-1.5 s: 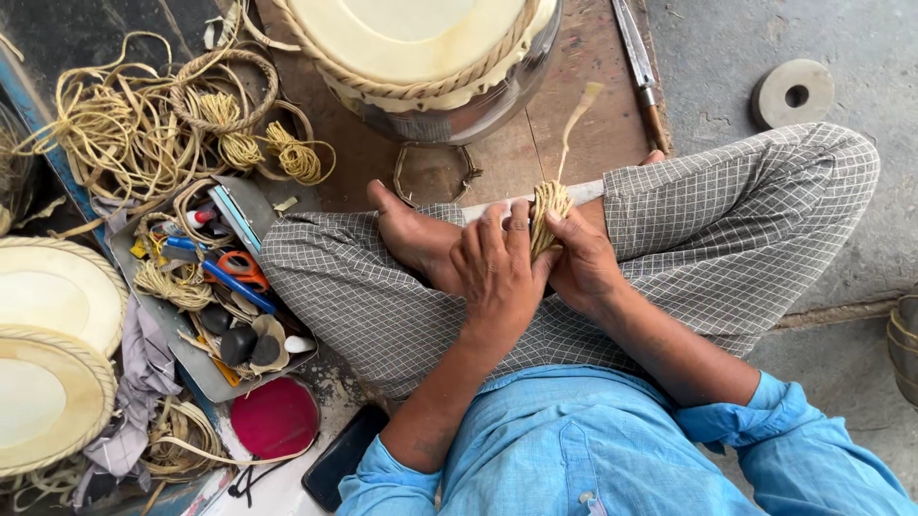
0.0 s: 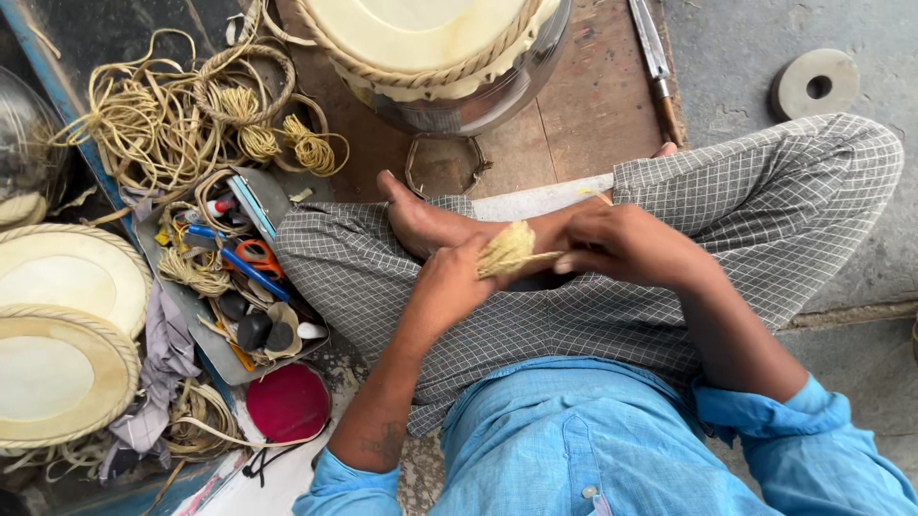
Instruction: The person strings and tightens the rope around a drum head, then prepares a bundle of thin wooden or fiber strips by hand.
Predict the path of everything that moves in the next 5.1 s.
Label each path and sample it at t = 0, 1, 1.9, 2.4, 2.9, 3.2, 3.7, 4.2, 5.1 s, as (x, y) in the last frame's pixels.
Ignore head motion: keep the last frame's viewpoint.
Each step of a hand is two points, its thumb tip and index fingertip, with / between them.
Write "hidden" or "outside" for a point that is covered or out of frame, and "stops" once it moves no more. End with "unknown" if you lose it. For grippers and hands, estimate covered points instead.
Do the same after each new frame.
coiled bundle of pale yellow strips: (506, 249) (517, 252) (527, 247) (533, 244) (535, 241) (515, 231) (516, 245) (515, 258) (211, 110)
left hand: (506, 279)/(500, 245) (506, 255)/(507, 226) (526, 244)/(522, 233) (519, 241)/(517, 228) (531, 227)/(527, 215) (518, 232)/(512, 236) (513, 260)/(504, 267) (534, 288)/(524, 288) (310, 162)/(307, 160)
right hand: (552, 268)/(559, 242) (531, 244)/(531, 233) (525, 241)/(536, 231) (533, 219)/(537, 225) (536, 203)/(537, 211) (534, 258)/(521, 203) (534, 223)/(545, 225) (521, 225)/(528, 214) (514, 222)/(511, 208)

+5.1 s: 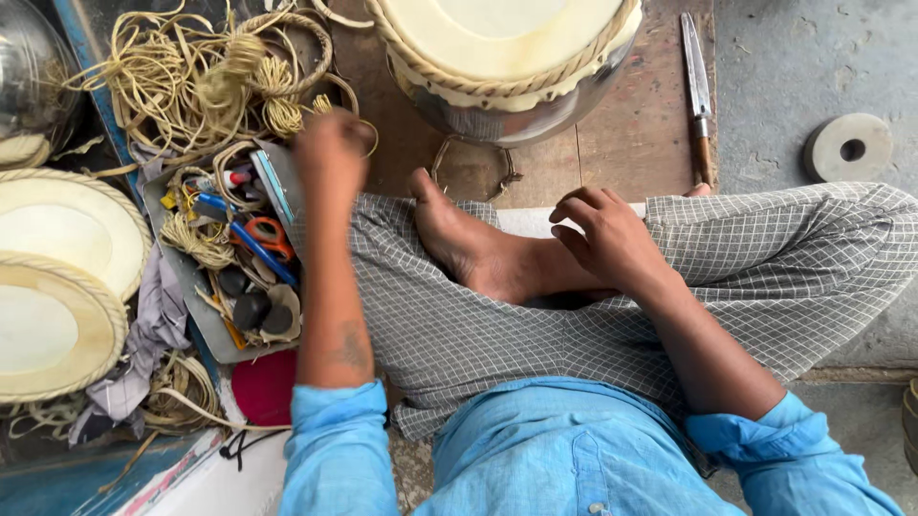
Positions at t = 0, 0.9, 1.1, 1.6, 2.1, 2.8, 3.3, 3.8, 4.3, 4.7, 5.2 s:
hide drum head with braided rim: (502, 23) (502, 23) outside outside outside outside (447, 18) outside outside (484, 1) (466, 18)
shiny steel drum shell: (509, 109) (509, 109) (509, 109) outside (822, 60) outside outside outside stops
long knife with wooden handle: (699, 103) (699, 103) (699, 103) (699, 103) (699, 103) (699, 103) (699, 103) (694, 115) (859, 126) (846, 142) (839, 150)
grey ring-shaped sharpening stone: (851, 149) (851, 149) (851, 149) (851, 149) (851, 149) (851, 149) (851, 149) (851, 149) (851, 149) (851, 149) (828, 184)
left hand: (358, 130)/(355, 127) (311, 6)/(308, 13) outside (262, 55)/(260, 48) (291, 72)/(286, 62) (324, 69)/(327, 72) (402, 110)/(417, 124) (438, 89)/(400, 54) (427, 87)/(404, 52) (433, 91)/(409, 61) (431, 107)/(408, 76)
right hand: (558, 230)/(558, 216) (585, 168)/(587, 160) (586, 172)/(588, 166) (528, 100)/(554, 62) outside (782, 78)/(801, 67) (875, 60)/(899, 33) (680, 149)/(717, 111) (870, 161)/(880, 126) (876, 174)/(874, 143) (840, 199)/(864, 162)

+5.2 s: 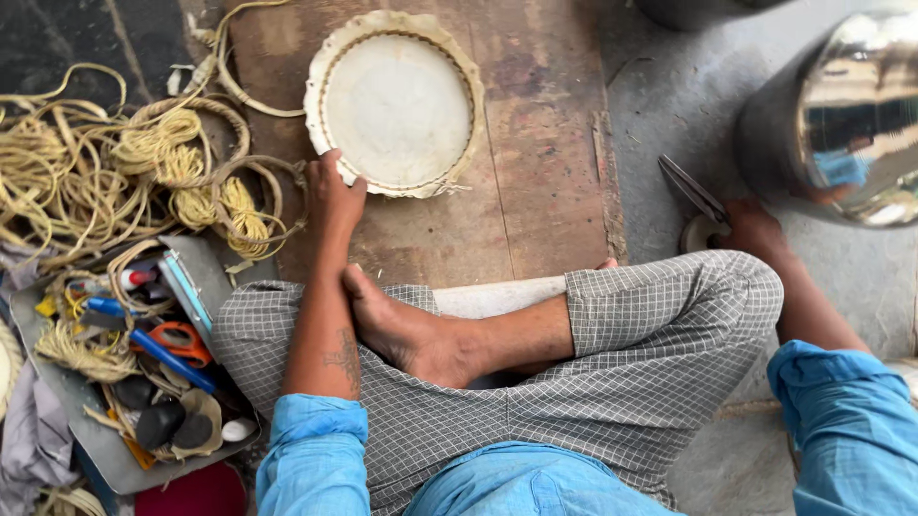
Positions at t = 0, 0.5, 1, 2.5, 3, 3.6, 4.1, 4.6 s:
hide drum head with braided rim: (394, 105) (424, 162) (428, 173) (435, 167) (439, 168) (444, 166) (439, 165) (450, 163)
long knife with wooden handle: (706, 204) (617, 81) (594, 122) (576, 98) (582, 59) (526, 78) (574, 89) (623, 59)
grey ring-shaped sharpening stone: (704, 236) (600, 126) (560, 87) (560, 87) (560, 87) (560, 87) (560, 87) (585, 94)
left hand: (362, 181)/(336, 151) (352, 185)/(353, 154) (367, 171)/(355, 152) (375, 169)/(361, 145) (380, 167)/(367, 142) (380, 162)/(369, 139) (380, 165)/(363, 135) (369, 179)/(356, 163)
right hand: (712, 243)/(724, 213) (616, 125)/(637, 96) (605, 131)/(608, 133) (582, 109)/(593, 106) (588, 66)/(604, 64) (546, 82)/(530, 64) (579, 98)/(599, 97) (603, 98)/(634, 79)

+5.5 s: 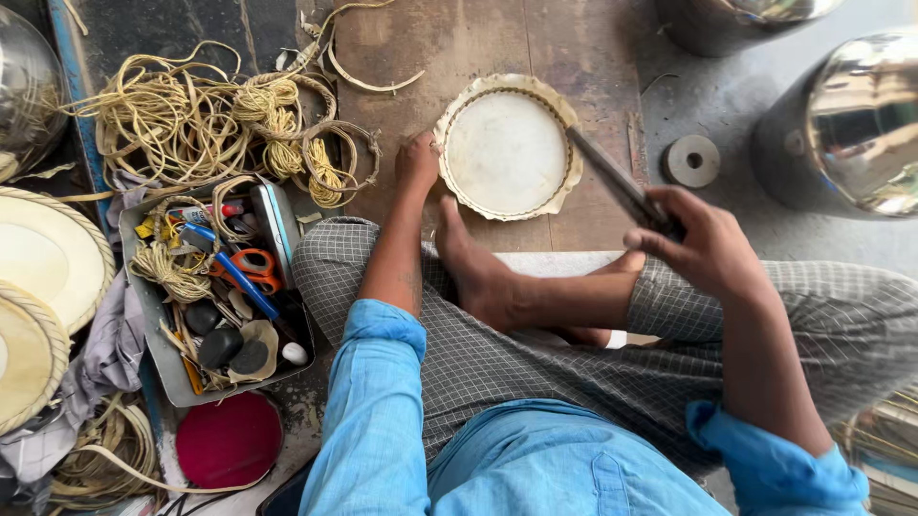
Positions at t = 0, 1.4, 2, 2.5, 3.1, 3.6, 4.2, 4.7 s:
hide drum head with braided rim: (506, 148) (510, 142) (522, 149) (522, 149) (513, 167) stops
long knife with wooden handle: (634, 198) (469, 87) (524, 64) (514, 70) (475, 123) (466, 112) (481, 141) (478, 141)
left hand: (439, 150)/(434, 143) (444, 89)/(441, 82) (603, 205)/(606, 183) (694, 386)/(705, 378) (443, 125)/(439, 120) (449, 111)/(445, 108) (452, 112)/(450, 106) (454, 118)/(451, 110)
right hand: (631, 238)/(650, 200) (470, 93)/(483, 97) (515, 58)/(518, 69) (510, 90)/(515, 100) (480, 136)/(492, 136) (478, 124)/(484, 127) (486, 150)/(492, 160) (477, 149)/(483, 162)

